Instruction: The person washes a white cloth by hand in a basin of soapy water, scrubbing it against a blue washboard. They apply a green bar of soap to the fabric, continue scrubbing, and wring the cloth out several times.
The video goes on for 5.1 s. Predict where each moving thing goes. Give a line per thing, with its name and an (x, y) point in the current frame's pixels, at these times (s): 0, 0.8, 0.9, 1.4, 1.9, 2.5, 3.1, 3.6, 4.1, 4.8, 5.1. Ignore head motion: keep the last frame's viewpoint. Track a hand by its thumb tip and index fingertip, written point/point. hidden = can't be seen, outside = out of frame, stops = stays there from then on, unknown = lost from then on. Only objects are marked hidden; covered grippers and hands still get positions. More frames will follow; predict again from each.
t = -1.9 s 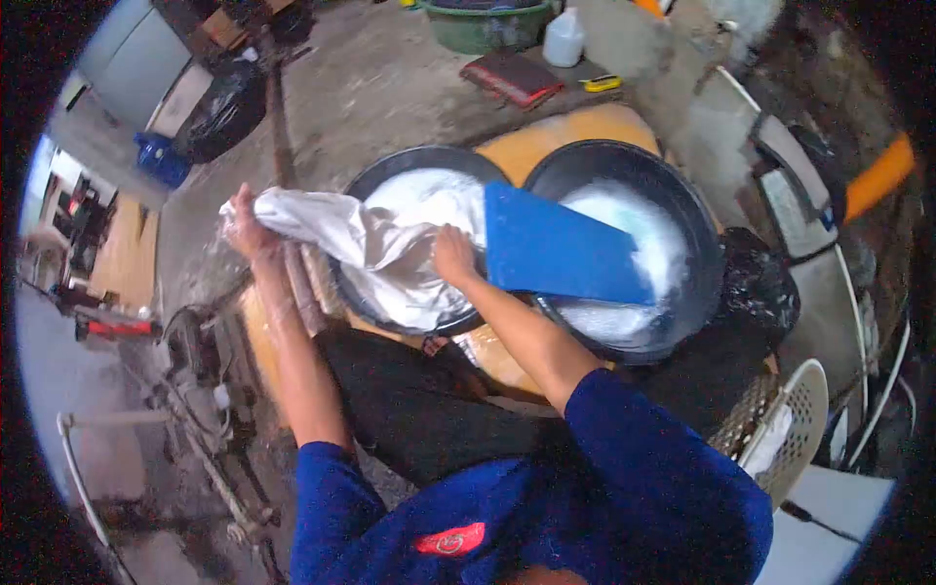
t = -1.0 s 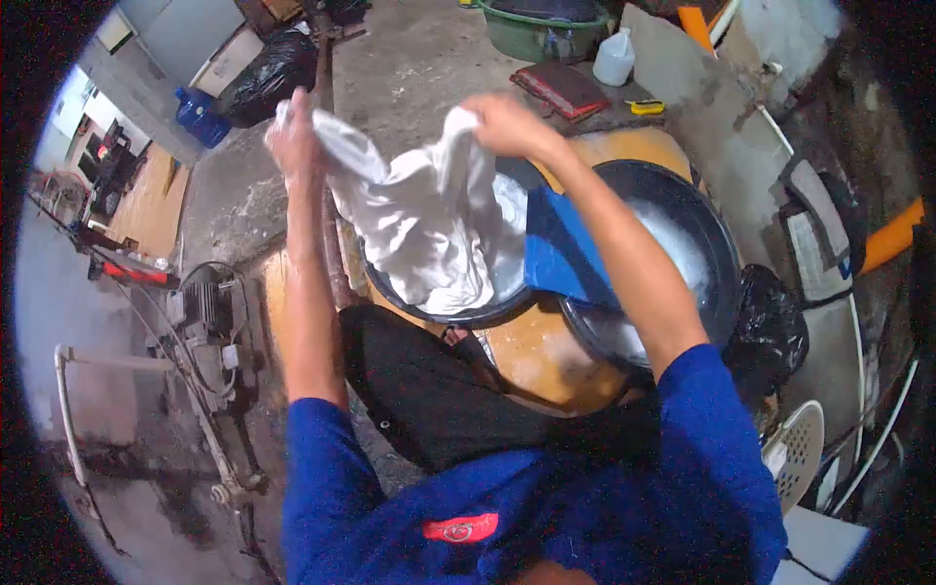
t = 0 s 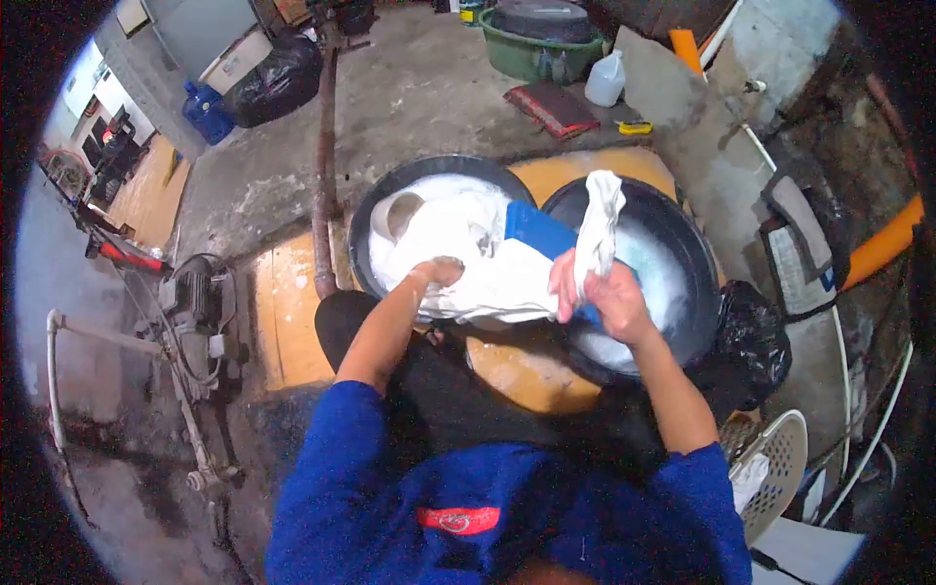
white cloth: (505, 281) (474, 244) (467, 235) (484, 247) (416, 196) (374, 125) (530, 240) (563, 295) (554, 272) (552, 273) (537, 236)
left hand: (466, 282)/(465, 276) (414, 178)/(413, 169) (402, 186)/(398, 180) (455, 167)/(479, 172) (369, 83)/(369, 89) outside (474, 121)/(475, 99) (589, 246)/(572, 240) (599, 309)/(609, 296) (513, 227)/(510, 217) (535, 141)/(539, 134)
right hand: (590, 275)/(566, 289) (488, 174)/(495, 165) (484, 162)/(486, 161) (439, 140)/(456, 137) (416, 169)/(409, 135) outside (640, 294)/(630, 287) (638, 300)/(628, 301) (614, 278)/(611, 283) (644, 228)/(648, 225) (608, 238)/(604, 228)

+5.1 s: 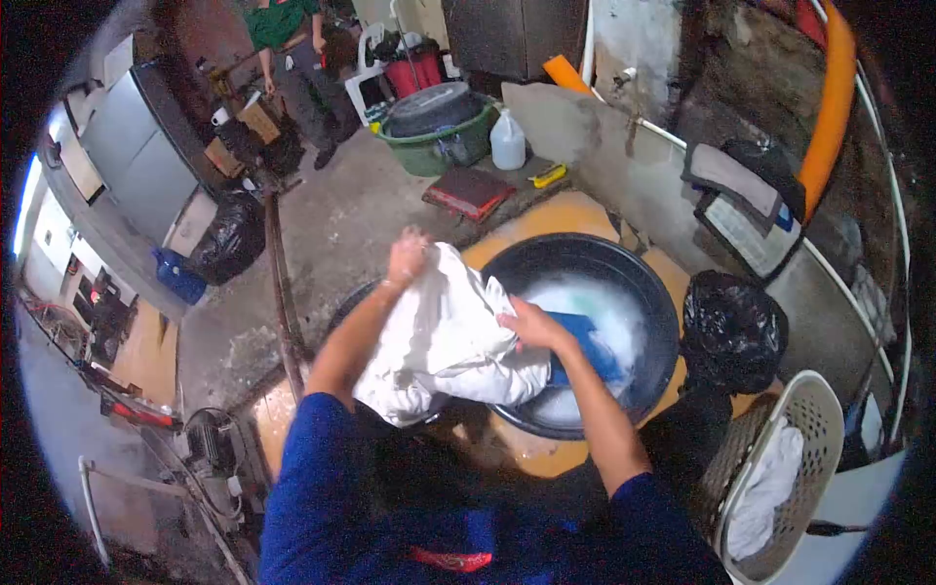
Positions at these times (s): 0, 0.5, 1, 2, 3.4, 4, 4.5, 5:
white cloth: (446, 336) (469, 332) (479, 335) (456, 304) (362, 306) (353, 350) (482, 335) (500, 368)
left hand: (424, 249)/(426, 240) (455, 388)/(459, 369) (483, 376)/(472, 350) (446, 301)/(430, 277) (279, 220)/(283, 220) (265, 200)/(270, 195) (357, 202)/(359, 203) (471, 337)/(458, 308)
right hand: (500, 317)/(499, 307) (522, 285)/(531, 279) (519, 264)/(523, 260) (428, 243)/(444, 240) (432, 316)/(418, 252) (422, 483)/(413, 457) (648, 329)/(633, 321) (583, 356)/(579, 362)

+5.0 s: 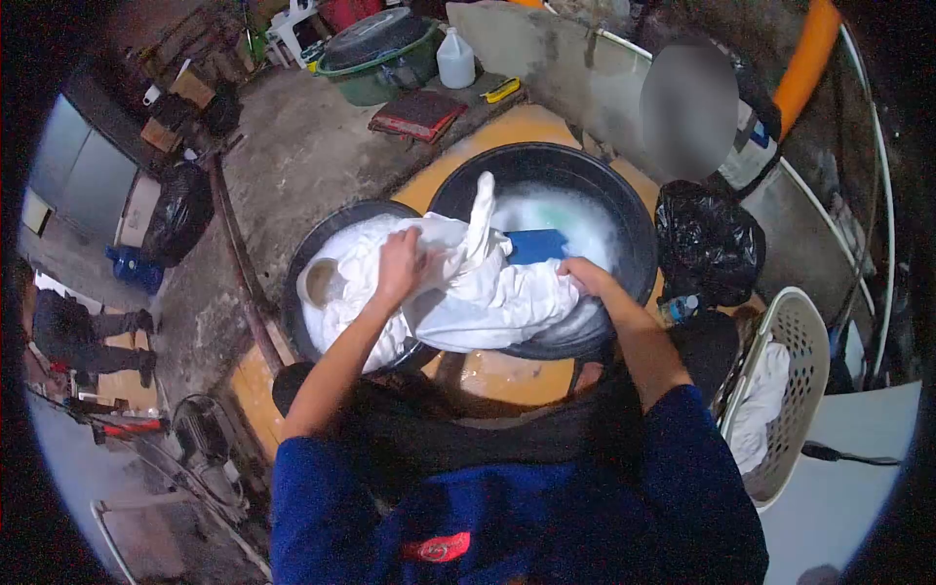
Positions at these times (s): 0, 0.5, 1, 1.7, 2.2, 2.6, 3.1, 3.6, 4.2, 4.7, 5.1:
white cloth: (471, 290) (454, 282) (458, 281) (440, 266) (428, 286) (421, 283) (419, 269) (448, 276) (466, 278) (463, 282) (457, 282)
left hand: (436, 259)/(418, 231) (399, 300)/(401, 281) (430, 327)/(412, 284) (348, 294)/(343, 274) (362, 306)/(357, 284) (375, 303)/(368, 280) (371, 314)/(364, 290) (376, 313)/(372, 298) (438, 311)/(426, 282) (459, 310)/(442, 293) (510, 283)/(509, 274)
right hand: (558, 268)/(555, 276) (519, 274)/(529, 261) (546, 264)/(535, 271) (585, 224)/(583, 211) (494, 265)/(497, 267) (442, 271)/(428, 271) (456, 184)/(453, 172) (559, 197)/(553, 197) (522, 223)/(517, 232) (519, 223)/(528, 221) (553, 211)/(542, 218)

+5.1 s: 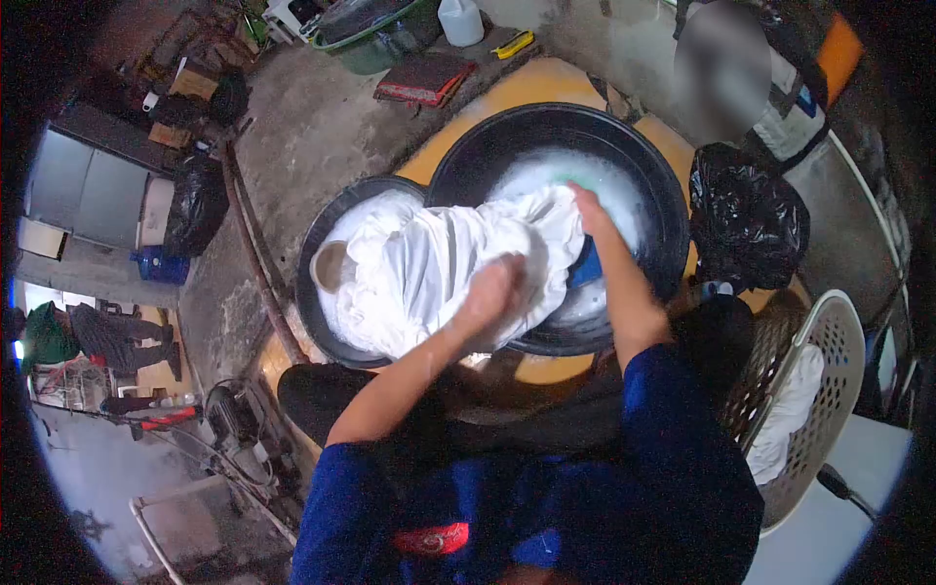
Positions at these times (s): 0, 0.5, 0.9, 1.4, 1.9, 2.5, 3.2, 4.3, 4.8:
white cloth: (461, 271) (491, 279) (475, 277) (420, 274) (413, 273) (437, 268) (449, 270) (463, 268) (450, 259)
left hand: (514, 276)/(513, 265) (454, 243)/(451, 234) (406, 267)/(392, 274) (297, 276)/(300, 278) (282, 292)/(285, 286) (302, 289)/(307, 302) (336, 264)/(354, 261) (322, 266)/(325, 273) (343, 254)/(348, 254)
right hand: (570, 182)/(560, 190) (572, 221)/(566, 227) (550, 230)/(544, 239) (539, 197)/(525, 212) (562, 183)/(557, 188) (585, 227)/(576, 213) (567, 247)/(566, 253) (604, 238)/(597, 240) (556, 244)/(553, 247)

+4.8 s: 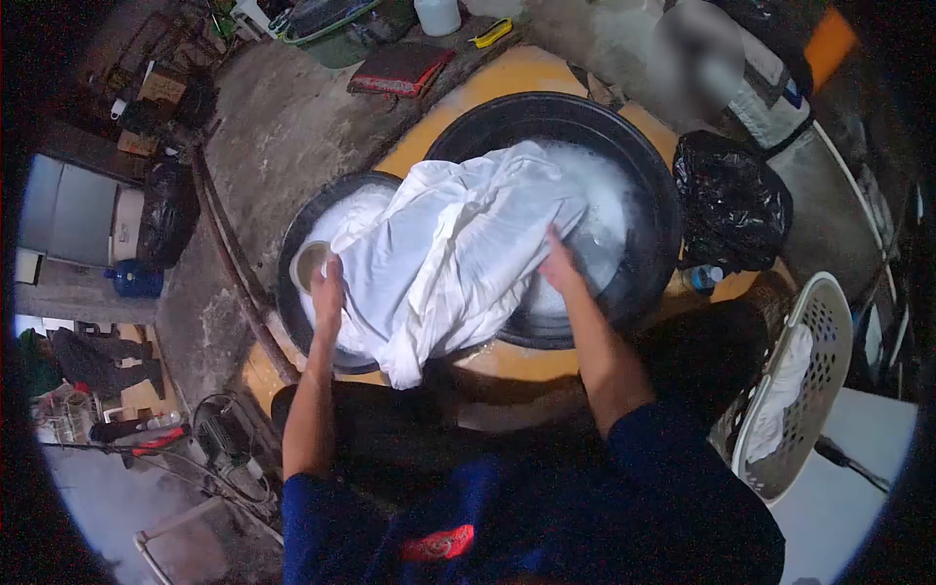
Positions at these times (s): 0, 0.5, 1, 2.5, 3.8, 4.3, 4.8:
white cloth: (442, 256) (424, 261) (438, 262) (435, 274) (447, 276) (448, 269) (443, 269)
left hand: (330, 258)/(334, 257) (247, 252)/(250, 268) (287, 272)/(287, 273) (332, 298)/(341, 264) (330, 267)/(316, 266) (332, 242)/(335, 253) (345, 217)/(334, 221)
right hand: (547, 235)/(543, 238) (547, 276)/(548, 279) (542, 271)/(550, 272) (448, 349)/(451, 322) (548, 254)/(551, 252) (554, 274)/(557, 271) (547, 212)/(549, 198)

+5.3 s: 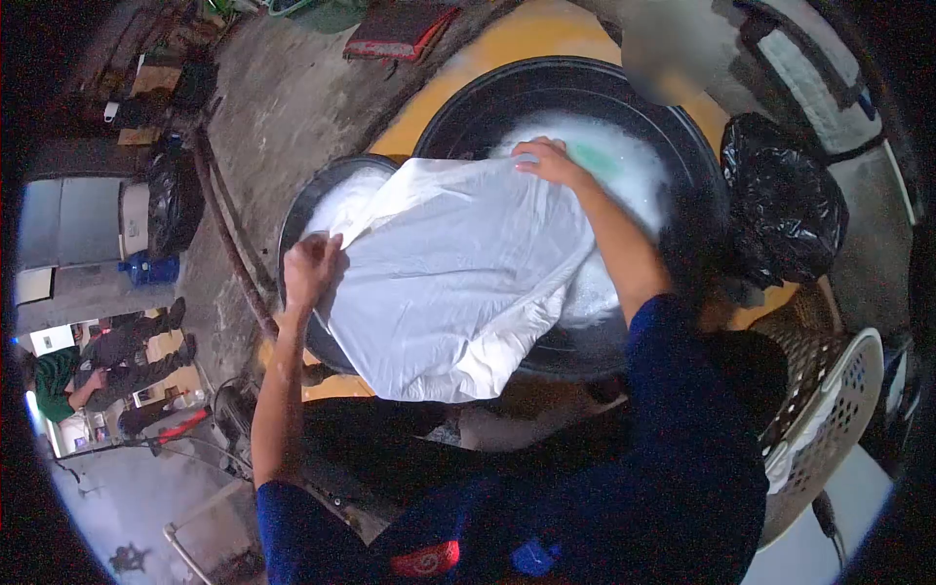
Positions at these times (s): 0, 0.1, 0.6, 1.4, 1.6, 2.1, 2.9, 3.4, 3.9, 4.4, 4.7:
white cloth: (446, 271) (451, 272) (453, 269) (441, 284) (450, 279) (452, 272) (446, 298) (434, 312) (412, 325) stops
green bar of soap: (588, 156) (588, 156) (588, 156) (588, 156) (588, 156) (588, 156) (609, 195) (623, 223) (526, 262) (558, 244) (431, 263)
left hand: (335, 236)/(327, 249) (338, 234)/(327, 249) (361, 224)/(337, 224) (348, 212)/(338, 214) (347, 212)/(337, 214) (337, 208)/(327, 211) (319, 248)/(287, 243) (343, 271)/(301, 266) (338, 272)/(303, 266) (345, 292)/(317, 289) (350, 286)/(323, 284)
right hand: (522, 168)/(519, 155) (524, 173)/(526, 168) (530, 153)/(538, 153) (516, 185)/(514, 177) (513, 170)/(512, 165) (559, 146)/(562, 136) (596, 189)/(606, 156) (624, 232)/(603, 206) (524, 281)/(532, 242) (553, 266)/(569, 231) (439, 296)/(443, 256)

